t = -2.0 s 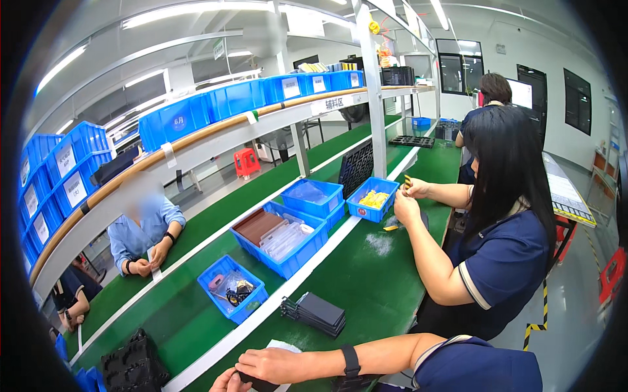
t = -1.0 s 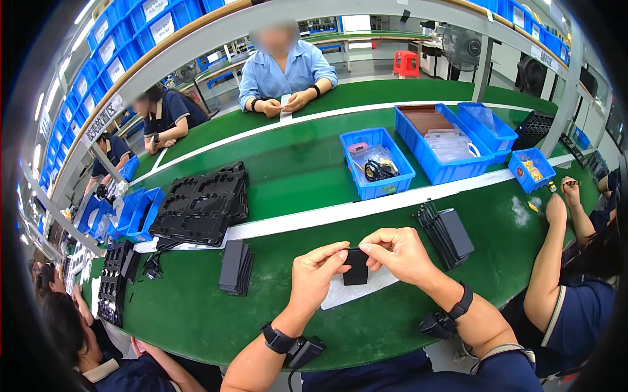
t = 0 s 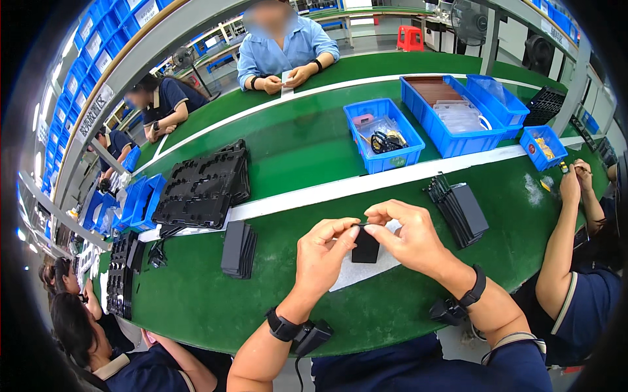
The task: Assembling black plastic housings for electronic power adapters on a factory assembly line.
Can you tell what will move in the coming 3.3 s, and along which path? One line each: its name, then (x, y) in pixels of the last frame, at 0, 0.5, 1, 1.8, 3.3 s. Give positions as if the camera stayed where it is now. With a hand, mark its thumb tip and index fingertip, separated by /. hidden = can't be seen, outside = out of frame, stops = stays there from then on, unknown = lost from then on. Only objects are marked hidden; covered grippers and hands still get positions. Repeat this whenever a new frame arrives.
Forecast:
flat black rectangular unit with ribbon cable: (366, 245) (368, 251) (371, 247) (376, 256) (305, 245)
left hand: (353, 229)/(353, 221) (359, 238)/(362, 235) (364, 239)/(369, 223) (363, 243)/(369, 246) (281, 251)/(285, 236)
right hand: (373, 224)/(370, 219) (369, 233)/(370, 234) (373, 228)/(376, 229) (372, 235)/(370, 238) (375, 220)/(375, 205)

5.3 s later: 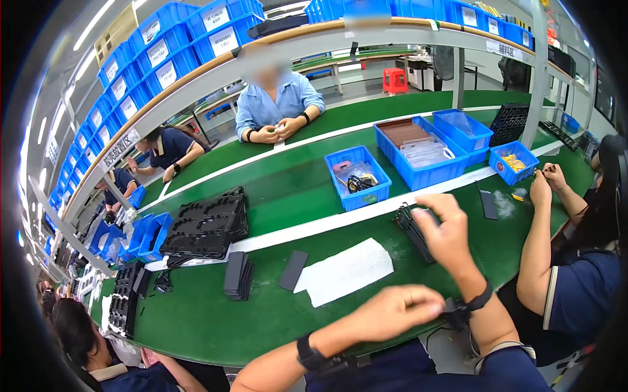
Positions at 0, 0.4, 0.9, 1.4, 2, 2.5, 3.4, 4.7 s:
stack of flat black units with ribbon cables: (417, 235) (429, 234) (424, 228) (406, 226) (348, 237) (336, 248) (340, 242) (332, 238)
left hand: (437, 313)/(440, 302) (438, 274)/(423, 224) (419, 260)/(432, 218) (387, 249)/(405, 209) (334, 262)/(346, 223) (299, 278)/(304, 235) (339, 268)/(330, 232) (334, 260)/(318, 235)
right hand: (414, 215)/(418, 203) (448, 231)/(441, 224) (450, 243)/(453, 226) (430, 260)/(428, 253) (403, 280)/(400, 273) (360, 232)/(356, 227) (344, 259)/(342, 256) (354, 239)/(351, 249)

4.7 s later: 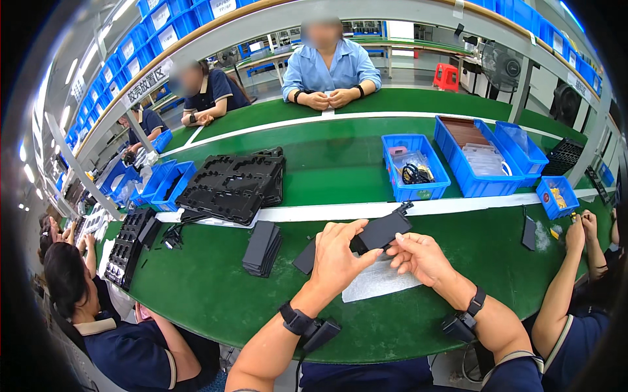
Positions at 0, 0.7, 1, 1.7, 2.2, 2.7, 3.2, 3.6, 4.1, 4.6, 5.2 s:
flat black rectangular unit with ribbon cable: (384, 230) (382, 264) (386, 266) (391, 266) (391, 265) (393, 264) (395, 266) (396, 268) (398, 268) stops
left hand: (374, 253)/(364, 221) (380, 250)/(383, 239) (381, 250)/(383, 244) (383, 251)/(388, 244) (380, 249)/(385, 244) (383, 250)/(388, 246) (387, 257)/(388, 247) (387, 257)/(384, 251) (385, 254)/(387, 256) (389, 260)/(394, 248) (384, 261)/(390, 264)
right hand: (399, 234)/(393, 243) (391, 259)/(390, 255) (403, 249)/(400, 242) (403, 248)/(400, 247) (402, 247)/(399, 246) (407, 246)/(403, 244) (403, 249)/(400, 248) (398, 253)/(397, 252) (396, 255)/(398, 257) (399, 253)/(402, 254) (399, 255)/(396, 255)

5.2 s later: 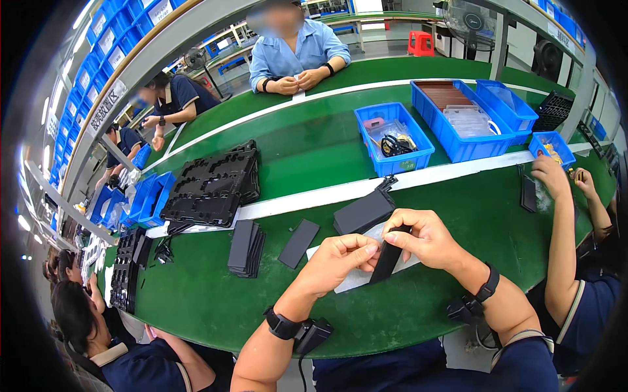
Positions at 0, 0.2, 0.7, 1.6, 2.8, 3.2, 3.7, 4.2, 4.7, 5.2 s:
flat black rectangular unit with ribbon cable: (389, 256) (389, 256) (389, 252) (304, 232) (297, 242) stops
flat black rectangular unit with ribbon cable: hidden hidden hidden hidden (370, 220) (373, 249) (374, 249) (378, 249) (379, 256) (385, 255)
left hand: (373, 244)/(380, 246) (374, 247)/(380, 250) (376, 246)/(374, 241) (306, 248)/(292, 207) (368, 249)/(351, 213) (366, 236)/(365, 222) (361, 232)/(365, 223) (366, 234)/(370, 222) (375, 234)/(379, 224) (374, 233)/(377, 225)
right hand: (387, 236)/(384, 236) (387, 235)/(385, 237) (385, 233)/(386, 233) (381, 232)/(377, 222) (387, 214)/(386, 224) (381, 240)/(385, 236) (391, 232)/(382, 224) (391, 228)/(389, 225) (403, 235)/(391, 225) (399, 231)/(385, 223)

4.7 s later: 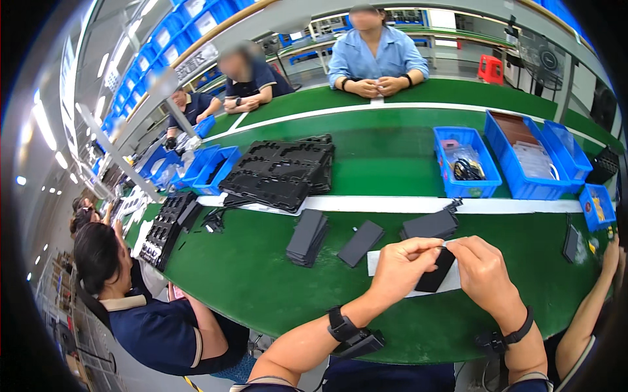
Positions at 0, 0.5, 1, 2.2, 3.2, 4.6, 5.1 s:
flat black rectangular unit with ribbon cable: (435, 270) (437, 273) (441, 270) (463, 267) (462, 266) (455, 268) (440, 265)
left hand: (436, 249)/(441, 240) (433, 248)/(438, 241) (435, 251)/(441, 244) (438, 258)/(440, 248) (439, 260)/(443, 246) (437, 267)/(438, 266) (433, 262)/(432, 238)
right hand: (461, 256)/(453, 243) (458, 251)/(448, 241) (459, 247)/(456, 248) (452, 252)/(454, 250) (449, 253)/(448, 253) (447, 257)/(447, 258) (450, 246)/(445, 240)

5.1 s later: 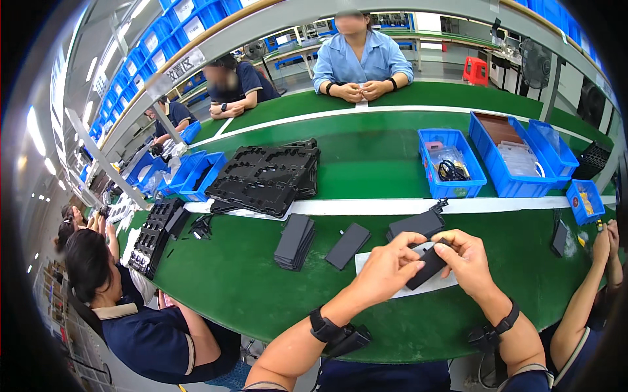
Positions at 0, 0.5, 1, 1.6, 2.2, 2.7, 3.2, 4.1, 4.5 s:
flat black rectangular unit with ribbon cable: (428, 266) (355, 239) (348, 246) stops
flat black rectangular unit with ribbon cable: hidden hidden (415, 224) (419, 226) (420, 225) (435, 234) (430, 258) (428, 259) (426, 261)
left hand: (421, 263)/(420, 239) (353, 235)/(346, 210) (403, 245)/(395, 218) (408, 249)/(404, 223) (409, 246)/(402, 218) (425, 255)/(419, 222) (428, 246)/(430, 238) (422, 245)/(428, 236) (415, 247)/(422, 238)
right hand: (437, 247)/(433, 241) (432, 250)/(429, 242) (426, 256)/(425, 250) (423, 258)/(422, 256) (428, 254)/(424, 255) (445, 229)/(437, 236) (434, 260)/(435, 254) (450, 244)/(443, 239) (442, 243)/(438, 245)

